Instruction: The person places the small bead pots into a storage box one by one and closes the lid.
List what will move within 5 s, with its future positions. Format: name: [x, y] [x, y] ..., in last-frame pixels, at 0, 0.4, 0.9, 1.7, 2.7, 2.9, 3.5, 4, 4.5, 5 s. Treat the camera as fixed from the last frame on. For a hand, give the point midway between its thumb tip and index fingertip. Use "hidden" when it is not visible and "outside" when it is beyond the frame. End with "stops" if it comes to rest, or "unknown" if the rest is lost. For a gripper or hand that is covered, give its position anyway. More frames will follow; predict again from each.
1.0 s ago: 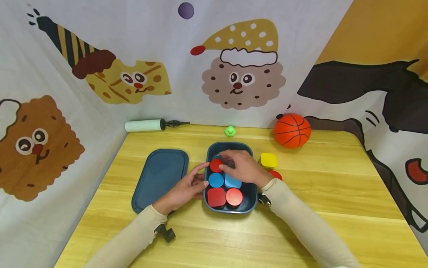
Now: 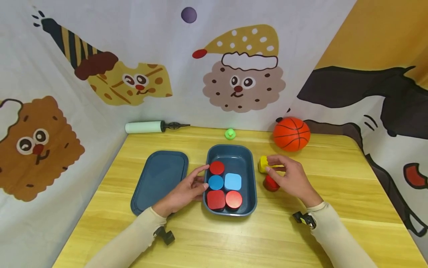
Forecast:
red round bead pot: [271, 183] [271, 183] [272, 180] [273, 180] [264, 166] [259, 164] [239, 159] [231, 164] stops
right hand: [269, 165] [277, 172] [273, 182] [274, 183] [265, 168] [260, 165] [238, 160] [231, 166] stops

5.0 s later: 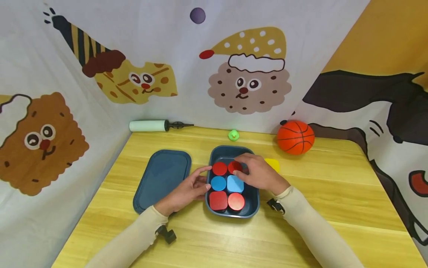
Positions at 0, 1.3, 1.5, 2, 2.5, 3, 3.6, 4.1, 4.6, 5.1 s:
yellow square bead pot: [273, 165] [270, 167] [270, 167] [270, 167] [270, 164] [267, 155] [250, 148] [235, 149] [227, 152] [226, 155]
right hand: [235, 167] [271, 162] [272, 165] [274, 167] [274, 164] [270, 155] [253, 148] [237, 149] [229, 152] [228, 157]

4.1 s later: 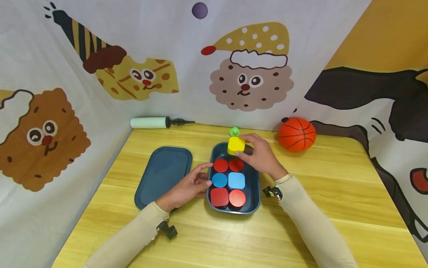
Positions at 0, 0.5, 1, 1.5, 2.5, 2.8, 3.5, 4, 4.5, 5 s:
yellow square bead pot: [236, 146] [228, 149] [227, 152] stops
left hand: [213, 174] [213, 174] [213, 174] [213, 174] [199, 171] [181, 170] [149, 171] [140, 176] [140, 178] [135, 176]
right hand: [239, 146] [230, 149] [229, 154] [229, 155] [219, 162] [201, 164] [174, 177] [179, 182] [184, 180] [183, 175]

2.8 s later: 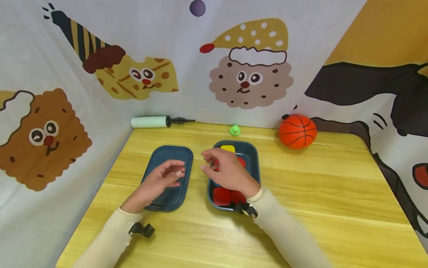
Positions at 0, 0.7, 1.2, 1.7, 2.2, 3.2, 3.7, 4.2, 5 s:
dark blue box lid: [167, 176] [167, 176] [167, 176] [164, 176] [162, 171] [206, 151] [229, 129] [234, 139] [233, 161]
left hand: [182, 168] [150, 170] [142, 175] [142, 177] [136, 175] [180, 158] [199, 138] [203, 134] [206, 144]
right hand: [202, 162] [175, 175] [180, 180] [185, 179] [184, 174] [234, 137] [259, 126] [262, 135] [260, 155]

